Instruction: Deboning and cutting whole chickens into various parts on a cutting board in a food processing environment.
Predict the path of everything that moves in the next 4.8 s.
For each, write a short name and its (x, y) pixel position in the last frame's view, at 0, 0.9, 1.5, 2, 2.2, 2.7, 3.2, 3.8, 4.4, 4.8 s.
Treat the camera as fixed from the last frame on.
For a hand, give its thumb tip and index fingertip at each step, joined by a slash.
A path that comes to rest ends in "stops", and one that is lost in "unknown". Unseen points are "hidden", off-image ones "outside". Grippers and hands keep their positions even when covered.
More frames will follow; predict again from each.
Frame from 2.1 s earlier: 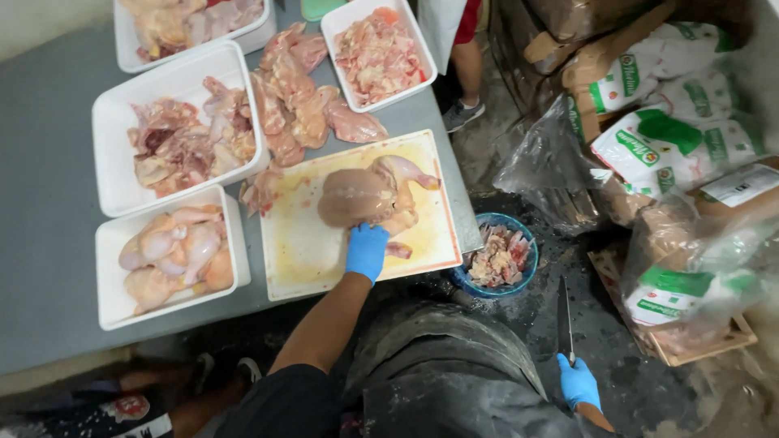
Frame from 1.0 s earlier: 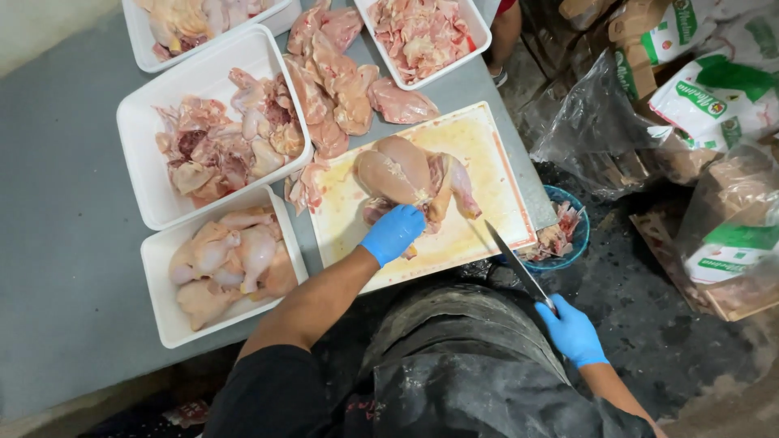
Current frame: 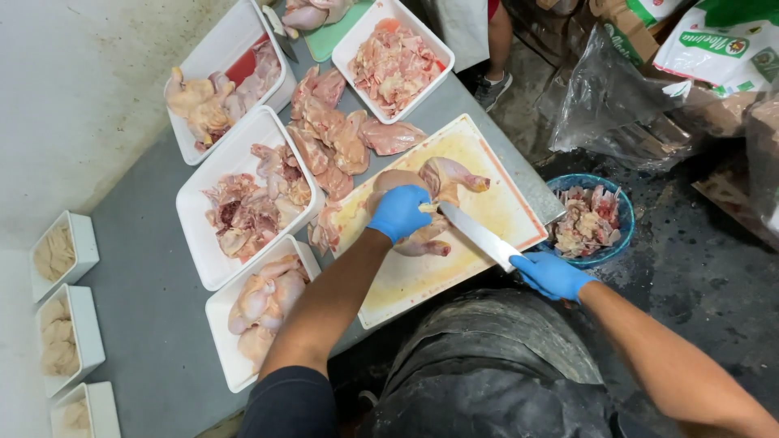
large kitchen knife: (482, 238) (620, 250) (662, 230) (478, 199) (459, 191) (411, 192) (454, 209) (444, 206) (471, 221) (429, 209)
whole skinned chicken: (416, 201) (419, 198) (414, 212) (407, 211) (401, 211) (413, 209) (422, 208) (423, 211) (416, 211) (409, 214)
scrap of chicken skin: (427, 208) (520, 232) hidden hidden hidden hidden hidden hidden hidden hidden
left hand: (425, 218)/(422, 211) (517, 225)/(528, 214) (452, 272)/(432, 255) (446, 294)/(440, 284) (412, 233)/(403, 210) (426, 222)/(424, 207) (429, 225)/(425, 213) (430, 226)/(425, 218) (420, 227)/(418, 210) (411, 222)/(414, 219)
right hand: (510, 258)/(528, 280) (631, 285)/(634, 313) (677, 260)/(687, 277) (511, 224)/(531, 216) (491, 217)/(512, 212) (437, 208)/(454, 203) (488, 228)/(513, 214) (489, 230)/(495, 219) (503, 239)/(528, 233) (459, 225)/(478, 219)

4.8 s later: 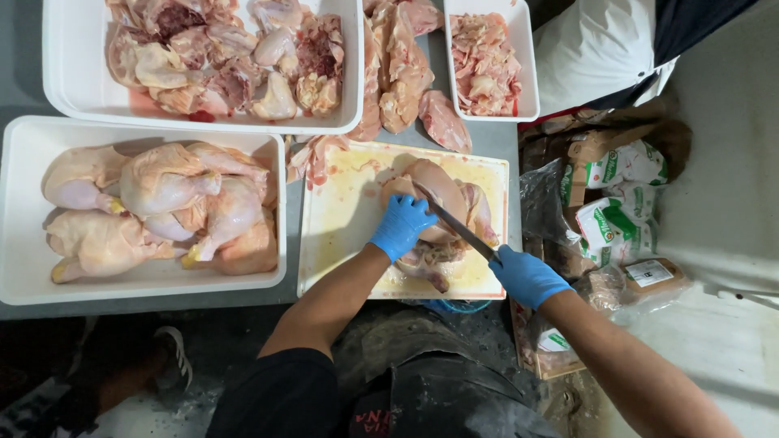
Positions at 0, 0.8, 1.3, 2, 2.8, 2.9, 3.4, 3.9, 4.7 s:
large kitchen knife: (460, 227) (471, 243) (458, 222) (464, 214) (503, 267) (492, 245) (469, 266) (452, 240) (450, 226)
left hand: (412, 218)/(425, 220) (427, 213)/(407, 208) (415, 203)/(389, 185) (414, 207)/(386, 187) (412, 211)/(392, 181) (414, 212)/(394, 182) (426, 219)/(399, 187) (413, 218)/(385, 191) (397, 219)/(380, 190)
right hand: (489, 264)/(501, 267) (505, 285)/(520, 297) (486, 251)/(499, 254) (486, 229)/(503, 239) (542, 297)/(554, 308) (524, 281)/(535, 292) (496, 307)/(489, 298) (468, 258)/(478, 275) (470, 255)/(473, 266)

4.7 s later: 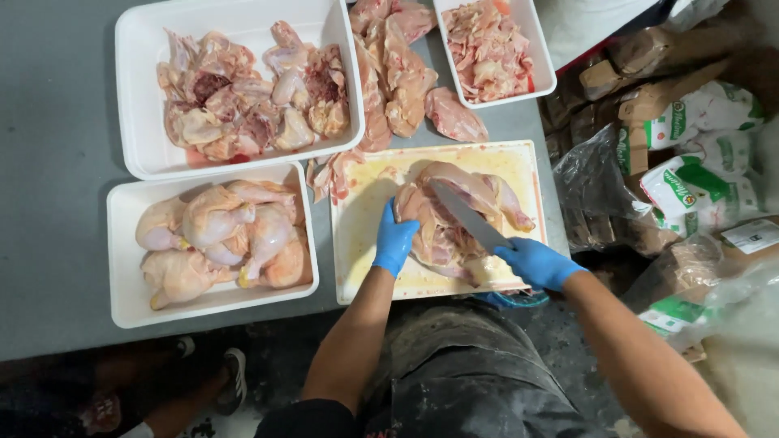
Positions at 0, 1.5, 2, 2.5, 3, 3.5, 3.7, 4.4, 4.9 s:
large kitchen knife: (471, 219) (443, 315) (485, 301) (532, 300) (494, 260) (478, 252) (456, 227) (455, 247) (460, 285)
whole skinned chicken: (450, 217) (446, 228) (446, 228) (456, 227) (410, 200) stops
chicken breast fillet: (410, 209) (367, 273) (378, 39) (379, 54) stops
left hand: (417, 221)/(399, 195) (373, 257)/(368, 240) (370, 61)/(390, 11) (444, 209)/(440, 191) (428, 219)/(385, 207) (437, 206)/(399, 184) (434, 209)/(402, 188) (429, 214)/(404, 189) (427, 216)/(404, 192)
right hand: (495, 245)/(502, 256) (461, 347)/(465, 355) (503, 342)/(506, 334) (551, 341)/(557, 334) (517, 299)/(521, 302) (498, 299)/(509, 302) (473, 271)/(484, 277) (469, 288)/(478, 292) (469, 327)/(476, 335)

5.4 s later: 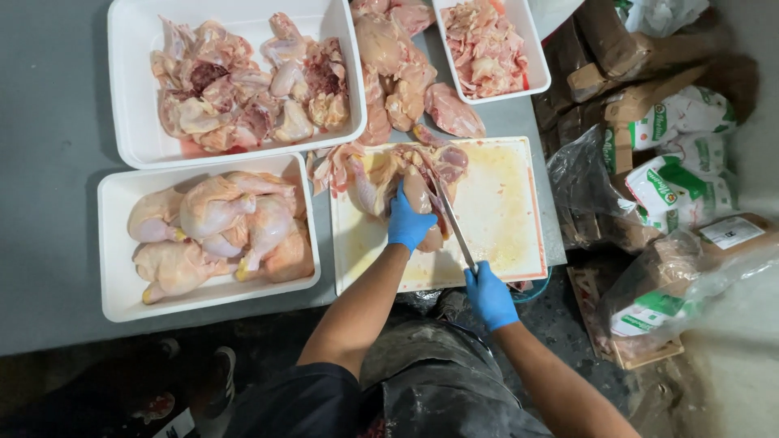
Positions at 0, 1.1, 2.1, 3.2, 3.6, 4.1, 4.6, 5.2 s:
large kitchen knife: (455, 226) (457, 250) (521, 273) (484, 291) (492, 255) (486, 281) (477, 271) (459, 269)
whole skinned chicken: (411, 192) (417, 190) (491, 218) (484, 226) (484, 216) (477, 220) stops
left hand: (435, 217)/(403, 181) (423, 216)/(407, 187) (459, 231)/(456, 222) (428, 253)/(421, 252) (446, 237)/(447, 237) (424, 255)/(425, 254) (422, 256)/(422, 250) (429, 259)/(425, 252)
right hand: (466, 272)/(472, 275) (475, 297)/(485, 301) (531, 318)/(540, 323) (503, 320)/(504, 324) (506, 287)/(515, 289) (503, 312)/(513, 318) (500, 299)/(512, 314) (476, 295)/(486, 308)

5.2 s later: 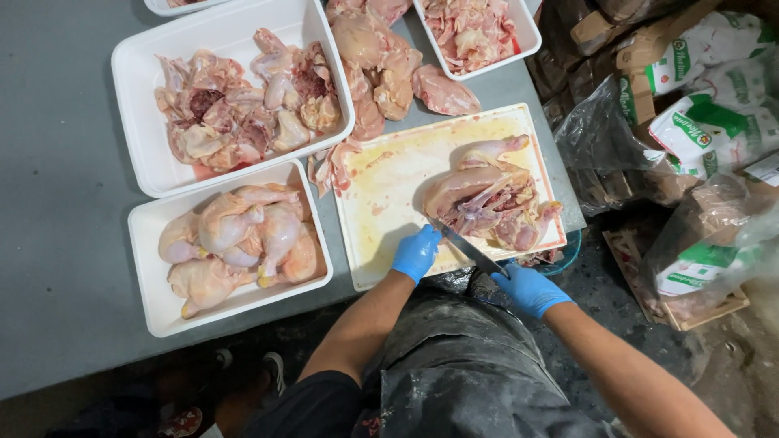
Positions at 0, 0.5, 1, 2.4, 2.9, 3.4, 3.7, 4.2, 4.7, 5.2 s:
large kitchen knife: (471, 251) (462, 270) (458, 269) (465, 254) (477, 259) (498, 249) (493, 238) (488, 243) (469, 255) (437, 237)
small strip of chicken meat: hidden (427, 238) (422, 237) (440, 235) (484, 40) hidden hidden hidden hidden hidden
small chicken trimming: hidden hidden hidden hidden (430, 237) (426, 231) (424, 227) (420, 218) (410, 222) (415, 231)
left hand: (442, 244)/(437, 238) (432, 238)/(429, 239) (425, 239)/(424, 242) (437, 244)/(428, 240) (484, 47)/(486, 44) (441, 241)/(437, 236) (442, 238)/(440, 239) (422, 222)/(425, 234) (407, 224)/(397, 221) (407, 227)/(404, 225)
right hand: (491, 274)/(504, 286) (479, 290)/(489, 309) (476, 289)/(489, 309) (483, 278)/(487, 285) (503, 286)/(502, 286) (520, 276)/(528, 281) (519, 265)/(532, 274) (509, 270)/(522, 278) (491, 288)/(501, 292) (459, 261)/(470, 262)

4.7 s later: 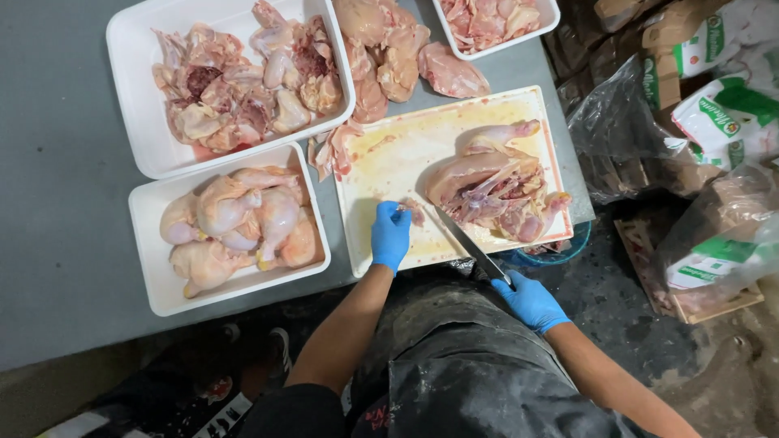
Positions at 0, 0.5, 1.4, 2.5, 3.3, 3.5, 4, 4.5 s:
large kitchen knife: (472, 247) (440, 228) (413, 227) (535, 281) (523, 231) (534, 243) (549, 262) (535, 269)
whole skinned chicken: (491, 186) (491, 186) (491, 186) (491, 186) (491, 186) (491, 186) (491, 186) (506, 193)
small chicken trimming: (411, 212) (418, 219) (411, 209) (411, 209) (401, 216) (402, 202) outside hidden
left hand: (409, 213)/(399, 210) (410, 215)/(407, 212) (394, 212)/(390, 218) (624, 246)/(648, 238) (418, 232)/(417, 221) (403, 220)/(411, 214) outside (501, 181)/(490, 162)
right hand: (493, 281)/(504, 285) (461, 253)/(472, 254) (437, 255)/(445, 255) (544, 302)/(549, 315) (548, 266)/(547, 273) (556, 280)/(550, 271) (558, 299)/(553, 299) (552, 302)/(545, 305)

